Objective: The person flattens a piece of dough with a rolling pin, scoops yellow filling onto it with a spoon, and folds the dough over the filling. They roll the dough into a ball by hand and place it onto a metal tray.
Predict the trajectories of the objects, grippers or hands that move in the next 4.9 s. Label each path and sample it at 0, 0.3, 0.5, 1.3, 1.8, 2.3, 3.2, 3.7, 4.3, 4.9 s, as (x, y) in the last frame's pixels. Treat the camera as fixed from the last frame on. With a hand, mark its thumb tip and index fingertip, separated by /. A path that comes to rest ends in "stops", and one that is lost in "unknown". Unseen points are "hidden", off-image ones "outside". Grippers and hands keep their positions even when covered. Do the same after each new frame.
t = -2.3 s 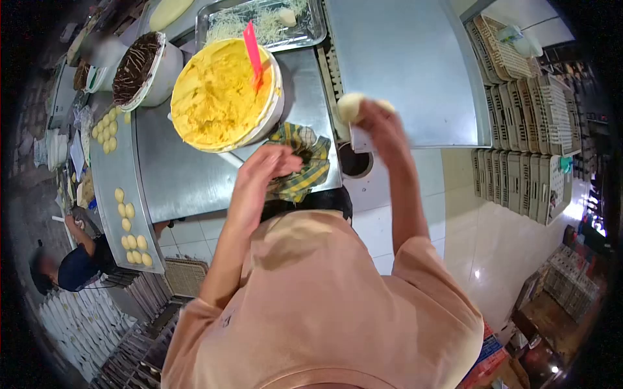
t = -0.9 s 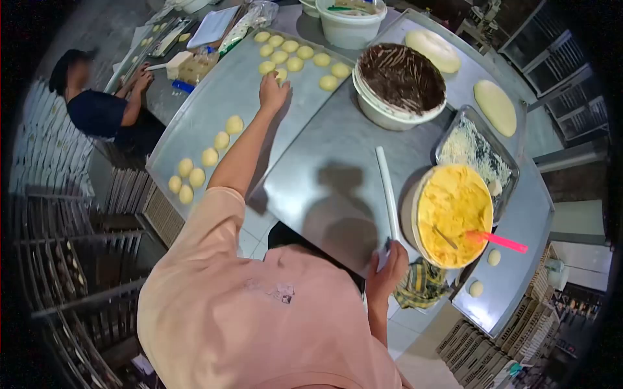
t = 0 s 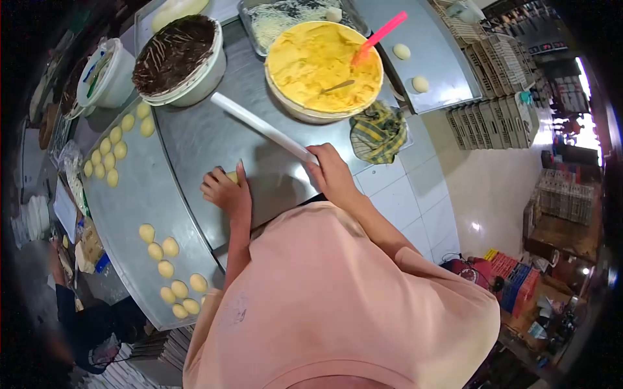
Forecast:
white rolling pin: (265, 129) (270, 131) (269, 137) (275, 199) (269, 176) (275, 150) (279, 112) stops
metal spoon: (338, 87) (338, 87) (338, 87) (338, 87) (338, 87) (338, 87) (338, 87) (332, 88) (325, 91) (349, 85)
pale dough piece: (232, 178) (240, 192) (250, 194) (277, 184) (277, 184) (277, 184) (258, 200) (232, 155) (239, 140) (247, 124)
left hand: (243, 165)/(229, 167) (247, 177)/(229, 180) (257, 186)/(246, 187) (258, 197)/(238, 180) (247, 162)/(227, 142) (272, 180)/(262, 169) (232, 191)/(261, 177) (208, 151)/(232, 136) unknown
right hand: (310, 164)/(310, 151) (316, 160)/(315, 149) (317, 161)/(314, 148) (311, 188)/(306, 175) (293, 153)/(293, 137) (320, 161)/(319, 152) (311, 183)/(316, 160) (338, 85)/(338, 81) (341, 98)/(343, 94) (364, 86)/(361, 94)

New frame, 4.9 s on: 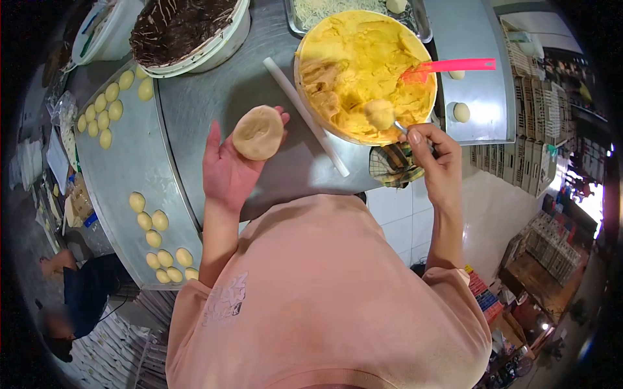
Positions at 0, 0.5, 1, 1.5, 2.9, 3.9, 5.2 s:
metal spoon: (394, 123) (389, 112) (395, 104) (366, 129) (377, 109) stops
pale dough piece: (258, 133) (348, 114) (289, 96) (263, 95) (293, 179) (262, 180) (190, 302)
left hand: (213, 119)/(267, 108) (277, 75)/(359, 80) (232, 75)/(297, 67) (204, 88)/(265, 75) (252, 132)/(293, 123) (212, 173)/(230, 151) (218, 287)/(198, 345)
right hand: (412, 132)/(403, 137) (400, 129)/(399, 121) (418, 120)/(419, 119) (385, 137)/(389, 141) (331, 150)/(323, 146) (317, 179)/(313, 148) (248, 261)/(227, 286)

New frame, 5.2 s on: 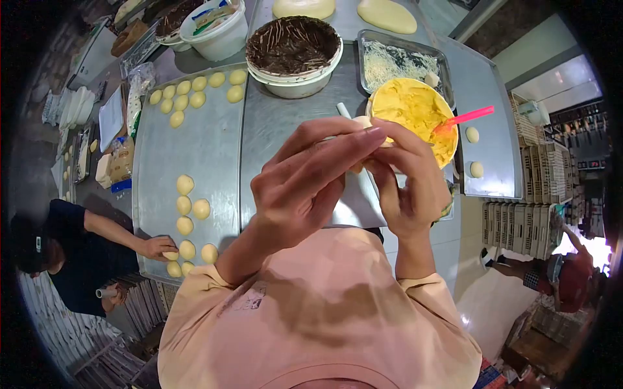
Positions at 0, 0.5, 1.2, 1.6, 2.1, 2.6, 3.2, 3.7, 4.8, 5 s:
white rolling pin: (346, 114) (346, 114) (346, 114) (346, 114) (346, 114) (346, 114) (346, 114) (346, 114) (378, 167) (390, 180)
pale dough piece: (361, 124) (303, 183) (334, 210) (409, 229) (470, 215) (493, 142) (466, 104) stops
left hand: (343, 167)/(372, 131) (275, 113)/(332, 100) (337, 177)/(365, 182) (428, 194)/(438, 206) (483, 197)/(486, 206) (446, 207)/(439, 183) (438, 212)/(429, 186) (345, 187)/(340, 188) (306, 183)/(302, 171) (321, 163)/(309, 157)
right hand: (369, 157)/(384, 126) (306, 194)/(310, 177) (340, 213)/(342, 195) (420, 230)/(425, 220) (484, 217)/(477, 215) (500, 141)/(491, 138) (470, 99)/(470, 93) (482, 121)/(487, 116) (377, 211)/(386, 201) (390, 228)/(401, 217)

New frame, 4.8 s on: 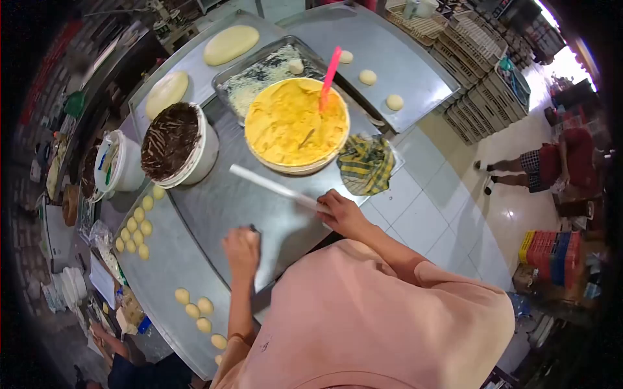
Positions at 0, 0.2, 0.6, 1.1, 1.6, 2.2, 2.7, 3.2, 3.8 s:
white rolling pin: (280, 190) (284, 197) (346, 120) (273, 194) (274, 257) (271, 238) (273, 206) (271, 182) (271, 182)
pale dough piece: hidden hidden hidden (271, 246) (282, 240) (282, 240) (282, 240) (303, 252) (281, 252)
left hand: (253, 237)/(244, 230) (253, 213)/(242, 216) (258, 223)/(248, 230) (282, 240)/(271, 240) (261, 259)/(240, 248) (247, 233)/(226, 222) (269, 244)/(259, 241) (314, 271)/(311, 263) (258, 250)/(278, 241)
right hand: (321, 216)/(321, 203) (336, 225)/(337, 210) (382, 201)/(388, 182) (330, 213)/(327, 200) (304, 242)/(295, 234) (280, 214)/(272, 195) (309, 205)/(307, 196) (320, 229)/(303, 241) (312, 262)/(314, 246)

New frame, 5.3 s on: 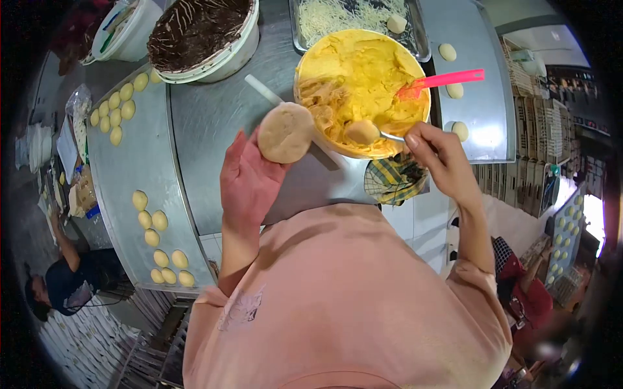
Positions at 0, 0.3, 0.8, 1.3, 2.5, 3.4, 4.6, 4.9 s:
metal spoon: (383, 134) (392, 128) (383, 120) (356, 138) (376, 124) stops
pale dough piece: (285, 133) (346, 132) (283, 117) (281, 114) (346, 172) (336, 177) (325, 242) (304, 284)
left hand: (234, 131)/(280, 114) (274, 112)/(346, 110) (225, 119)/(283, 100) (223, 116)/(274, 98) (312, 141)/(344, 137) (306, 221)/(309, 163) (307, 261)/(326, 268) (291, 340)/(296, 376)
right hand: (410, 139)/(411, 151) (411, 142)/(406, 146) (407, 138)/(414, 144) (373, 148)/(382, 153) (369, 158)/(363, 151) (377, 204)/(373, 175) (337, 250)/(348, 252) (314, 305)/(328, 357)

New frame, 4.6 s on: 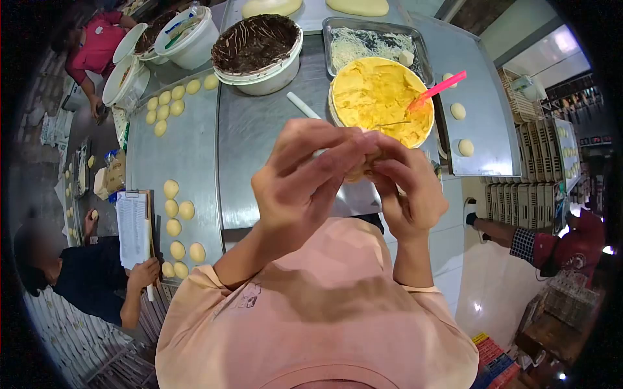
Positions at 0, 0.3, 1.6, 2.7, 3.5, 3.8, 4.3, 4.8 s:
pale dough piece: (358, 160) (349, 122) (273, 166) (267, 180) (365, 222) (431, 247) (457, 230) (476, 182)
left hand: (346, 158)/(363, 140) (334, 199)/(348, 162) (245, 116)/(290, 108) (267, 142)/(297, 139) (381, 185)/(404, 193) (446, 223)/(456, 230) (462, 208)/(464, 208) (414, 188)/(416, 181)
right hand: (367, 173)/(377, 149) (355, 164)/(374, 145) (268, 183)/(265, 165) (260, 184)/(262, 164) (375, 224)/(377, 216) (443, 251)/(445, 245) (472, 232)/(459, 224) (488, 181)/(473, 173)

